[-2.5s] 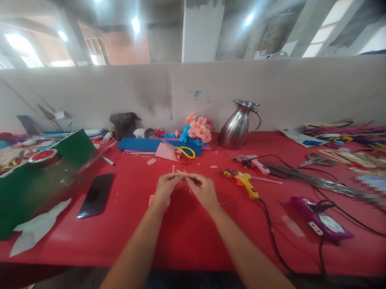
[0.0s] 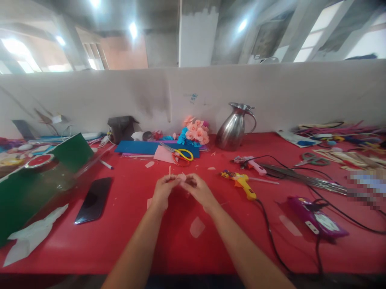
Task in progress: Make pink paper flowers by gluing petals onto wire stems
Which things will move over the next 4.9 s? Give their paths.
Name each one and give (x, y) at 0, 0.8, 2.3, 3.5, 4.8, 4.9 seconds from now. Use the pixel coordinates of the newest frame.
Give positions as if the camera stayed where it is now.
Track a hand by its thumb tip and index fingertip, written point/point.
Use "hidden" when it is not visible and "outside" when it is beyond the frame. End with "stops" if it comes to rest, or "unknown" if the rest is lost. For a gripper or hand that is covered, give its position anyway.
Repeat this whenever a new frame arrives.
yellow glue gun: (242, 183) (242, 183) (240, 176) (206, 182) (226, 171) (235, 171)
thin pink stem: (169, 172) (172, 174) (183, 179) (183, 178) (182, 177) (181, 175)
pink paper petal: (183, 181) hidden (209, 204) stops
pink paper petal: (181, 177) (183, 180) (186, 187) (184, 184) stops
right hand: (183, 182)/(182, 179) (200, 205)/(196, 204) (233, 184)/(233, 178) (204, 188)/(201, 182) (221, 173)/(220, 178) (229, 171)/(230, 179)

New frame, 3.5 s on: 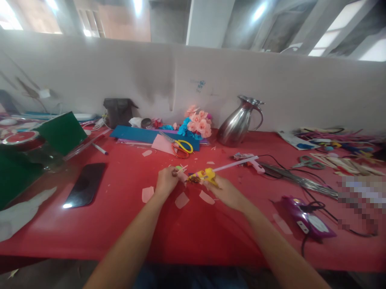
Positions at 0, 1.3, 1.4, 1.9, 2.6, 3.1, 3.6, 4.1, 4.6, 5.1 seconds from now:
yellow glue gun: (207, 176) (228, 167) (237, 167) (243, 175) stops
thin pink stem: (182, 169) (181, 169) (180, 167) (180, 172) (179, 159) (185, 164) (185, 170) stops
pink paper petal: (182, 176) (183, 176) (183, 174) (187, 176) (193, 161) (192, 162) (189, 164) stops
left hand: (179, 176)/(180, 174) (180, 176)/(180, 173) (181, 175)/(180, 171) (185, 178)/(184, 168) (181, 163)/(179, 168) (186, 168)/(183, 172) stops
right hand: (204, 182)/(200, 176) (222, 168)/(220, 173) (230, 166)/(230, 175) (191, 175)/(187, 173) (197, 160)/(194, 162) (196, 162)/(192, 163) (193, 163)/(190, 165) stops

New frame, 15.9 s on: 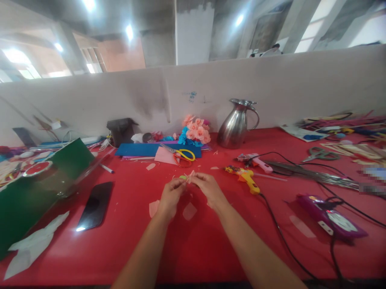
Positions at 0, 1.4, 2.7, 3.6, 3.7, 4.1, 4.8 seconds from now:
pink paper petal: (191, 176) (190, 175) (188, 175) (186, 178) (186, 178) (185, 179) (182, 173)
left hand: (189, 183)/(190, 182) (190, 184)/(190, 185) (187, 181)/(186, 182) (185, 183)/(185, 182) (185, 183)/(186, 184) (184, 182)/(181, 182) (185, 182)/(184, 180)
right hand: (189, 177)/(187, 180) (190, 178)/(188, 181) (192, 179)/(189, 175) (187, 181)/(186, 182) (187, 181)/(186, 182) (187, 184)/(184, 181) (182, 185)/(177, 185)

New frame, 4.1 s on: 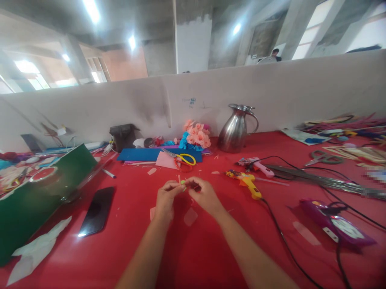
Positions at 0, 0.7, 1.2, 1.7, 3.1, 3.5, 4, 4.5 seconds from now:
thin pink stem: (183, 184) (182, 180) (183, 181) (117, 186) (121, 205) (151, 198) (155, 194) (151, 195)
pink paper petal: (185, 184) (182, 178) (183, 179) (117, 181) (124, 200) (154, 193) (158, 189) (153, 191)
left hand: (184, 187)/(181, 187) (185, 186)/(184, 185) (185, 186)/(183, 186) (117, 190)/(122, 192) (117, 211)/(123, 212) (150, 202)/(155, 204) (153, 203)/(156, 200) (150, 201)/(151, 206)
right hand: (188, 189)/(184, 186) (182, 190)/(178, 190) (182, 188)/(179, 187) (152, 189)/(151, 187) (144, 209)/(142, 209) (180, 218)/(181, 214) (189, 217)/(187, 212) (190, 216)/(189, 217)

